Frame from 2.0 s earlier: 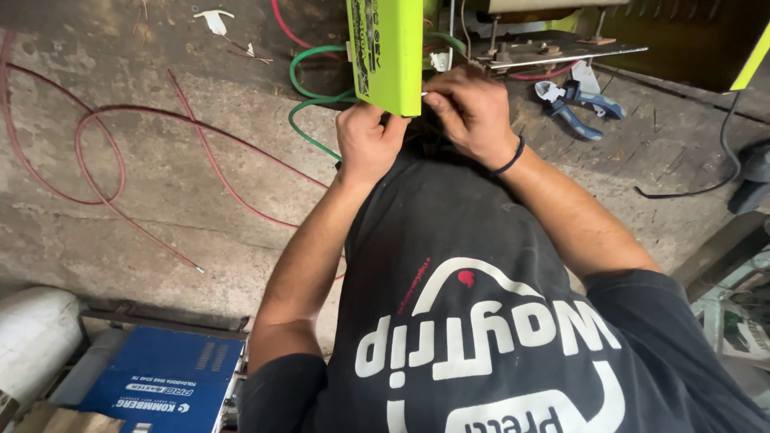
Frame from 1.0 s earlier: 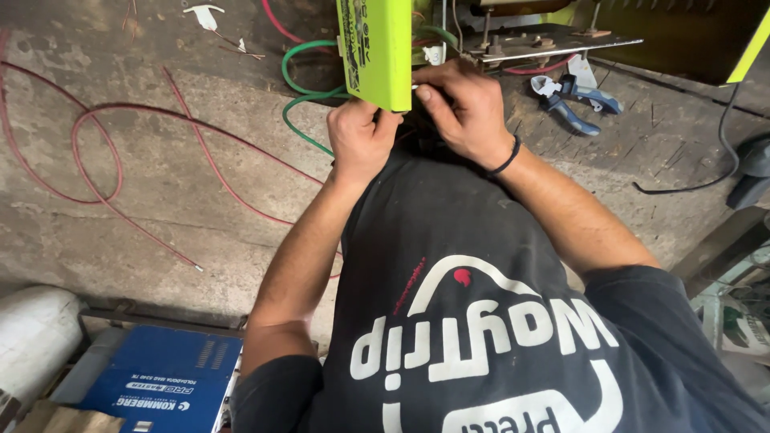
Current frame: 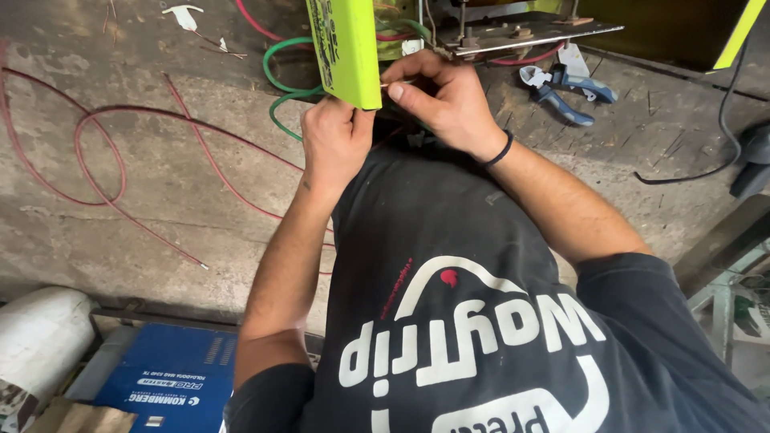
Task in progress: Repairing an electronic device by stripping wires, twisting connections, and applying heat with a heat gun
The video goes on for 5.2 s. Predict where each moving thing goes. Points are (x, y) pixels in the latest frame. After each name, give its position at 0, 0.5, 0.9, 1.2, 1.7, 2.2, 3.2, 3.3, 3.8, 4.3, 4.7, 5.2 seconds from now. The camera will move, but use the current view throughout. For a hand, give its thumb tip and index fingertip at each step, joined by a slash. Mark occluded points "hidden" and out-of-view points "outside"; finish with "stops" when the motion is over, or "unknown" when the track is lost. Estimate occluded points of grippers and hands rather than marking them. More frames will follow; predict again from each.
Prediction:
left hand: (368, 98)/(355, 113) (369, 100)/(357, 108) (368, 100)/(369, 117) (366, 91)/(357, 107) (374, 97)/(366, 98) (355, 96)/(364, 122) (369, 97)/(369, 104) (366, 95)/(371, 108) (376, 86)/(369, 111) (384, 96)/(376, 98) (385, 94)/(371, 86) (379, 94)/(367, 103)
right hand: (391, 89)/(387, 78) (386, 88)/(386, 79) (384, 87)/(385, 80) (379, 87)/(379, 84) (385, 88)/(385, 85) (392, 84)/(397, 82) (393, 89)/(395, 86) (394, 89)/(397, 84) (398, 86)/(406, 81) (395, 93)/(398, 81) stops

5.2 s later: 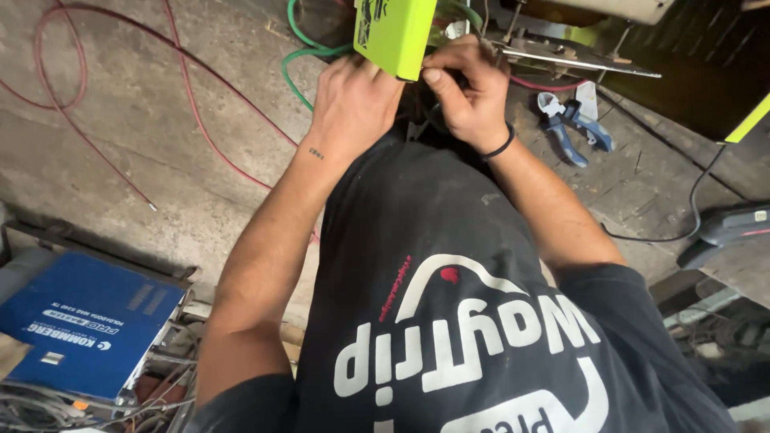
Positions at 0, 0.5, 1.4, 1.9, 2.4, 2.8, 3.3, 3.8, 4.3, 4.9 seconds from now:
white wire with stripped end: hidden hidden hidden (455, 96) (484, 70) (491, 76) (494, 89) (491, 92) (480, 88) (485, 85)
left hand: (405, 75)/(390, 80) (402, 59)/(385, 89) (403, 69)/(395, 83) (395, 76)/(385, 87) (409, 78)/(423, 75) (417, 107)/(443, 91) (490, 90)/(498, 88) (484, 91)/(492, 98) (480, 93)/(484, 95) (482, 94)/(488, 101)
right hand: (430, 72)/(427, 65) (435, 70)/(439, 68) (431, 76)/(432, 71) (452, 99)/(450, 99) (468, 130)/(463, 130) (472, 127)/(477, 119) (501, 117)/(506, 119) (494, 124)/(498, 122) (462, 123)/(478, 139) (481, 121)/(464, 150)

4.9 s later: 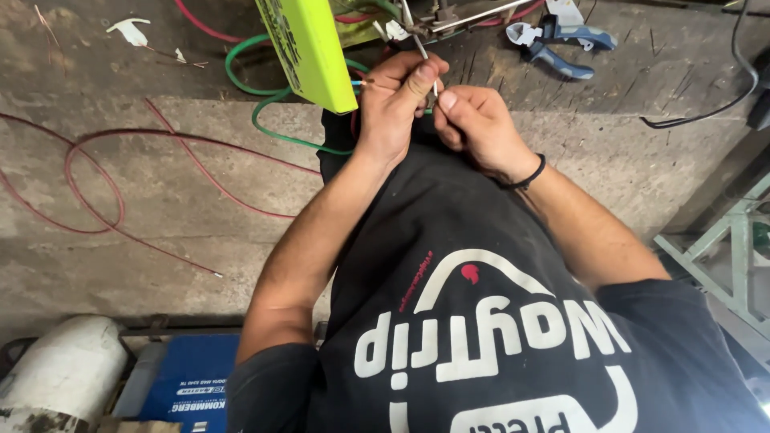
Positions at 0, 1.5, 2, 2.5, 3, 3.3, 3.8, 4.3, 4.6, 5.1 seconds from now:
blue-handled cutting pliers: (553, 45) (553, 45) (553, 45) (553, 45) (553, 45) (561, 50) (548, 41) (446, 136) (399, 108) (443, 96)
left hand: (432, 68)/(443, 70) (430, 68)/(441, 74) (427, 73)/(436, 78) (426, 74)/(434, 76) (363, 126)/(366, 113) (371, 92)/(380, 81) (442, 167)/(445, 172) (350, 102)/(346, 65) (340, 94)/(326, 104) (345, 113)/(335, 93)
right hand: (443, 96)/(440, 129) (453, 108)/(438, 112) (438, 102)/(440, 127) (441, 97)/(439, 121) (589, 68)/(583, 91) (569, 73)/(596, 33) (553, 71)/(579, 27) (454, 174)/(453, 136) (405, 152)/(419, 104) (454, 132)/(464, 90)

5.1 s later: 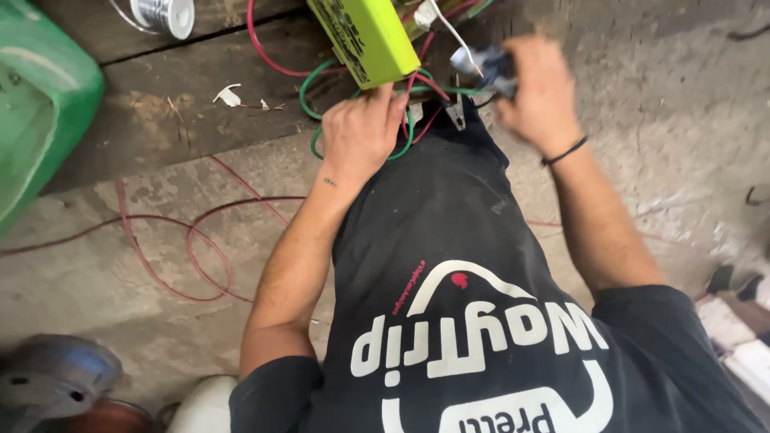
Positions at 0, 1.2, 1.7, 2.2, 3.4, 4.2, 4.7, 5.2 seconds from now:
blue-handled cutting pliers: (488, 67) (432, 72) (431, 68) (422, 56) (426, 79) (426, 66) (429, 63) (543, 84)
left hand: (401, 98)/(389, 86) (392, 75)/(384, 77) (377, 78)/(381, 86) (380, 75)/(368, 103) (397, 85)/(376, 99) (415, 79)/(377, 80) (424, 82)/(379, 72) (433, 85)/(373, 91)
right hand: (509, 93)/(507, 47) (439, 99)/(441, 52) (447, 79)/(446, 21) (430, 44)/(439, 3) (422, 99)/(437, 70) (411, 75)/(425, 46) (408, 77)/(421, 49) (500, 75)/(533, 53)

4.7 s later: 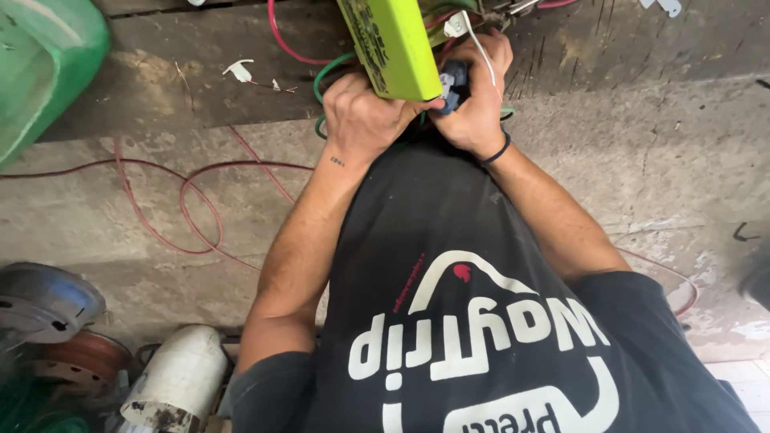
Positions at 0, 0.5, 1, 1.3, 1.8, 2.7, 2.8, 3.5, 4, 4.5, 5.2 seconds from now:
blue-handled cutting pliers: (451, 87) (562, 125) (666, 36) (648, 18) (649, 26) stops
white wire with stripped end: (480, 48) (480, 48) (480, 48) (480, 48) (480, 48) (448, 76) (445, 79) (428, 73) (429, 71) (432, 73) (429, 86)
left hand: (442, 104)/(399, 85) (451, 108)/(390, 103) (418, 99)/(414, 93) (415, 126)/(433, 127) (408, 134)/(410, 107) (406, 95)/(405, 98) (407, 95)/(406, 98) (404, 106)/(403, 93) (401, 106)/(405, 95) (404, 100)/(403, 96) (401, 102)/(400, 104)
right hand: (427, 99)/(445, 68) (520, 107)/(557, 91) (659, 74)/(682, 36) (640, 51)/outside (500, 54)/(481, 38) (440, 72)/(447, 58) (436, 79)/(443, 60) (433, 82)/(427, 66) (436, 79)/(437, 62) (429, 75)/(435, 61) (415, 93)/(418, 74)

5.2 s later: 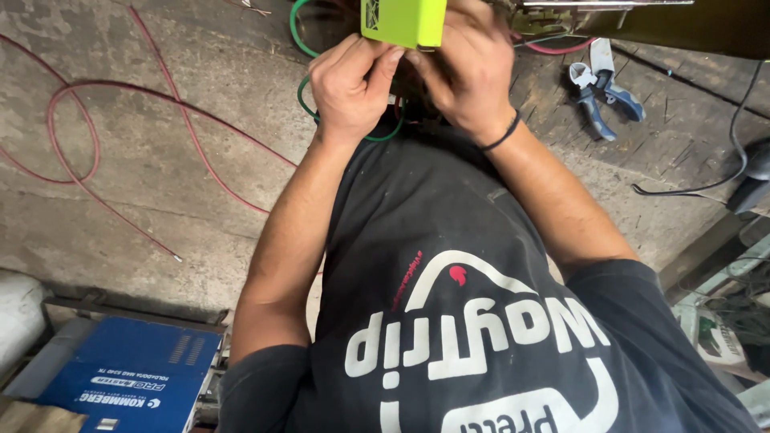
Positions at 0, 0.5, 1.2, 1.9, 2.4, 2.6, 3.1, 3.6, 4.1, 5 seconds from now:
left hand: (395, 47)/(390, 53) (389, 47)/(385, 58) (390, 49)/(387, 50) (385, 43)/(377, 59) (385, 36)/(377, 60) (395, 33)/(369, 67) (390, 33)/(361, 72) stops
right hand: (412, 44)/(419, 28) (412, 39)/(425, 38) (412, 35)/(426, 34) (406, 50)/(398, 43) (408, 50)/(410, 21) (407, 54)/(409, 35) (407, 47)/(427, 48) (403, 48)/(418, 51) (408, 39)/(405, 23) (420, 36)/(408, 24)

